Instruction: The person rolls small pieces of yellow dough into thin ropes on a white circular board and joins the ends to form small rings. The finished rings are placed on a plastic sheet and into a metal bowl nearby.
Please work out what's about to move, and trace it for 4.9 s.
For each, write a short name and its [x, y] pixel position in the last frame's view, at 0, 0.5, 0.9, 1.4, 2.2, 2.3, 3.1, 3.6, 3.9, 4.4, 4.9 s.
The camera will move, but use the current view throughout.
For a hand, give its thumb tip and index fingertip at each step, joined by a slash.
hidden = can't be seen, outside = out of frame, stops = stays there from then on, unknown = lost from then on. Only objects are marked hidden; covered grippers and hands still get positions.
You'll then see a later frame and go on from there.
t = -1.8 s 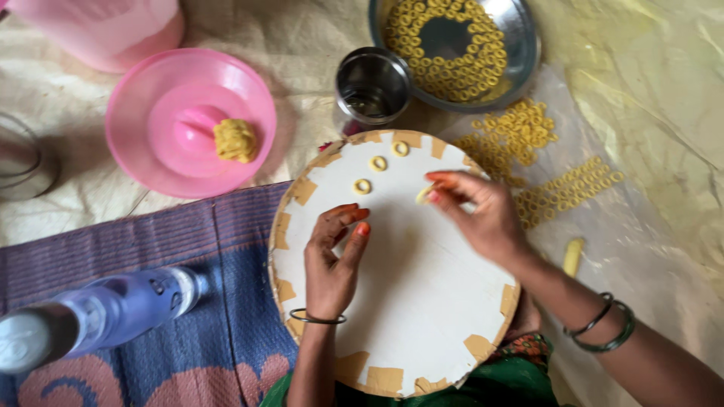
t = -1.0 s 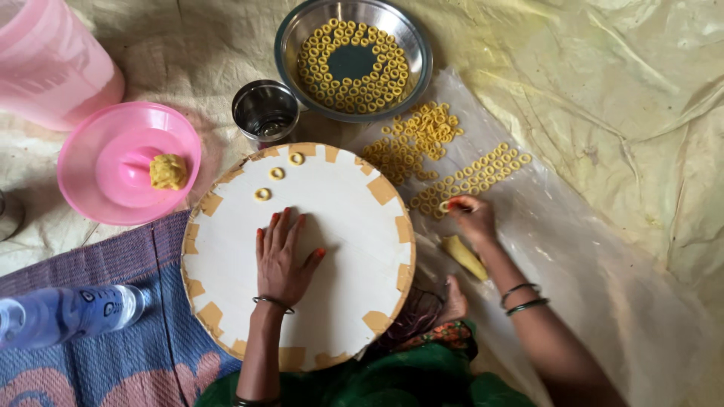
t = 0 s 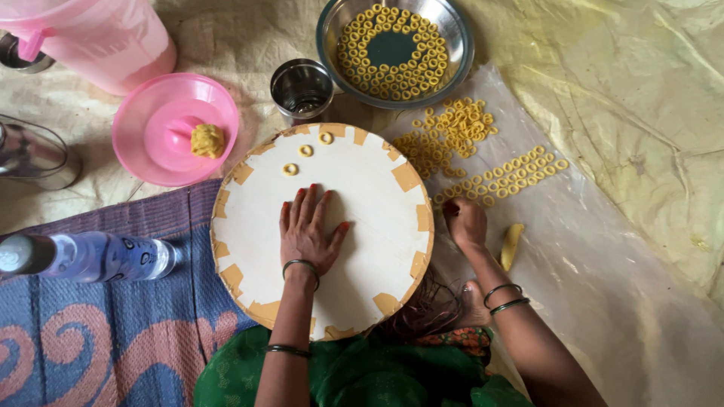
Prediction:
small yellow dough ring: [326, 138] [326, 138] [326, 138] [326, 138] [326, 138] [326, 138] [414, 148] hidden hidden hidden hidden
right hand: [447, 207]/[447, 203] [443, 211]/[442, 211] [440, 214]/[442, 211] [436, 170]/[436, 164] [326, 140]/[327, 135] [338, 138]/[338, 134] [419, 148]/[419, 142] [456, 215]/[452, 208] [453, 214]/[451, 205] [458, 217]/[462, 211] [360, 153]/[360, 149]

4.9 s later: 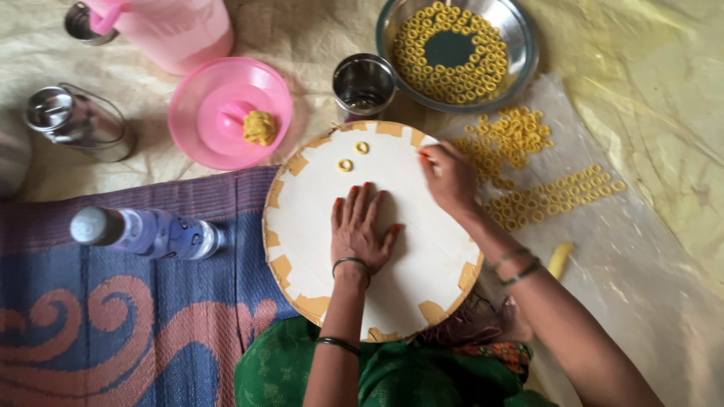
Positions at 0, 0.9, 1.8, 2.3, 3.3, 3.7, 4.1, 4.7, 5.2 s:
small yellow dough ring: [362, 148] [506, 182] hidden hidden hidden hidden hidden hidden hidden
small yellow dough ring: [345, 165] [345, 165] [345, 165] [345, 165] [494, 205] hidden hidden hidden hidden
yellow dough rope: [559, 261] [559, 261] [559, 261] [559, 261] [559, 261] [559, 261] [559, 261] [558, 260] [522, 235]
left hand: [398, 226]/[378, 188] [395, 226]/[375, 190] [396, 226]/[377, 189] [394, 230]/[376, 193] [388, 227]/[370, 191] [383, 226]/[365, 192] [383, 227]/[366, 193] [380, 220]/[359, 187] [348, 201]/[342, 175]
right hand: [420, 156]/[421, 152] [513, 183]/[511, 177] [503, 225]/[501, 217] [379, 161]/[380, 158] [498, 207]/[496, 200] [481, 222]/[474, 216] [492, 226]/[486, 214] [540, 245]/[564, 240] [526, 233]/[524, 210]

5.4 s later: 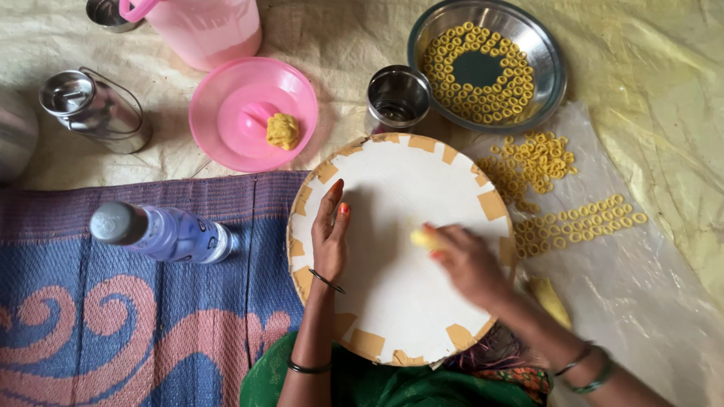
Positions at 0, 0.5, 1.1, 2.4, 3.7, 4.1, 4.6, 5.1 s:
yellow dough rope: [433, 241] [381, 203] [395, 258] [351, 185] [400, 256] [385, 179] [407, 257] [394, 178]
left hand: [347, 207]/[338, 182] [313, 212]/[317, 189] [295, 210]/[311, 187] [284, 212]/[297, 186] stops
right hand: [434, 256]/[427, 227] [366, 178]/[374, 140] [374, 312]/[379, 259] [331, 169]/[342, 124] [406, 313]/[412, 258] [378, 154]/[391, 111] [417, 303]/[422, 251] [400, 161]/[409, 119]

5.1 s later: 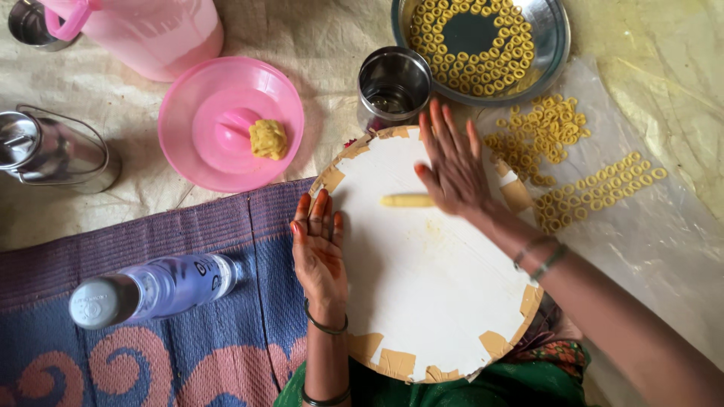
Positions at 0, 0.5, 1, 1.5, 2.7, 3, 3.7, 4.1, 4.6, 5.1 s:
yellow dough rope: [430, 200] [445, 259] [439, 237] [423, 211] [426, 238] [429, 257] [428, 268] [416, 207] [432, 262] [419, 188]
right hand: [419, 165]/[428, 114] [440, 280]/[445, 224] [415, 258]/[404, 205] [365, 204]/[370, 152] [363, 271]/[361, 220] [380, 315]/[373, 261] [401, 324]/[404, 261] [385, 199]/[378, 150] [420, 304]/[424, 244] [405, 155]/[406, 107]

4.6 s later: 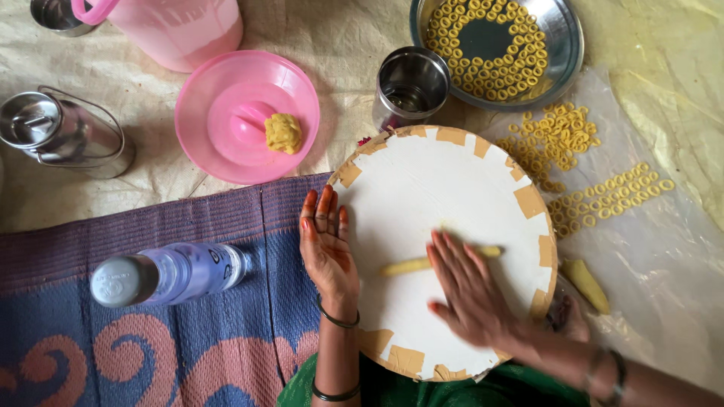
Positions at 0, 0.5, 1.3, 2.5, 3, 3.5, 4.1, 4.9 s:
yellow dough rope: [441, 260] [430, 187] [438, 211] [444, 208] [448, 261] [433, 191] [442, 251] [441, 270]
right hand: [429, 301]/[434, 242] [417, 154]/[419, 107] [443, 196]/[437, 154] [422, 194]/[414, 145] [385, 325]/[386, 265] [353, 166]/[349, 123] [377, 301]/[369, 250] [405, 344]/[400, 278]

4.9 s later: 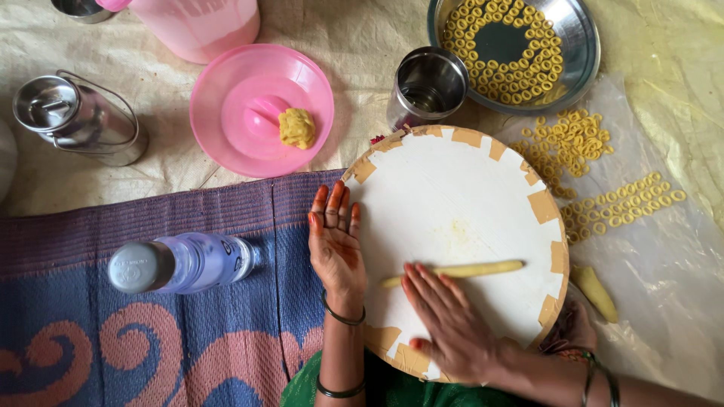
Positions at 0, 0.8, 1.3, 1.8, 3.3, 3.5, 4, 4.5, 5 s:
yellow dough rope: [452, 271] [453, 267] [443, 188] [455, 268] [458, 208] [460, 250] [458, 181] [463, 239] [453, 202]
right hand: [414, 344]/[410, 278] [423, 323]/[426, 260] [414, 155]/[423, 104] [448, 326]/[445, 267] [462, 200]/[458, 154] [477, 277]/[473, 226] [462, 135]/[472, 97] [454, 271]/[443, 216] [392, 190]/[396, 137]

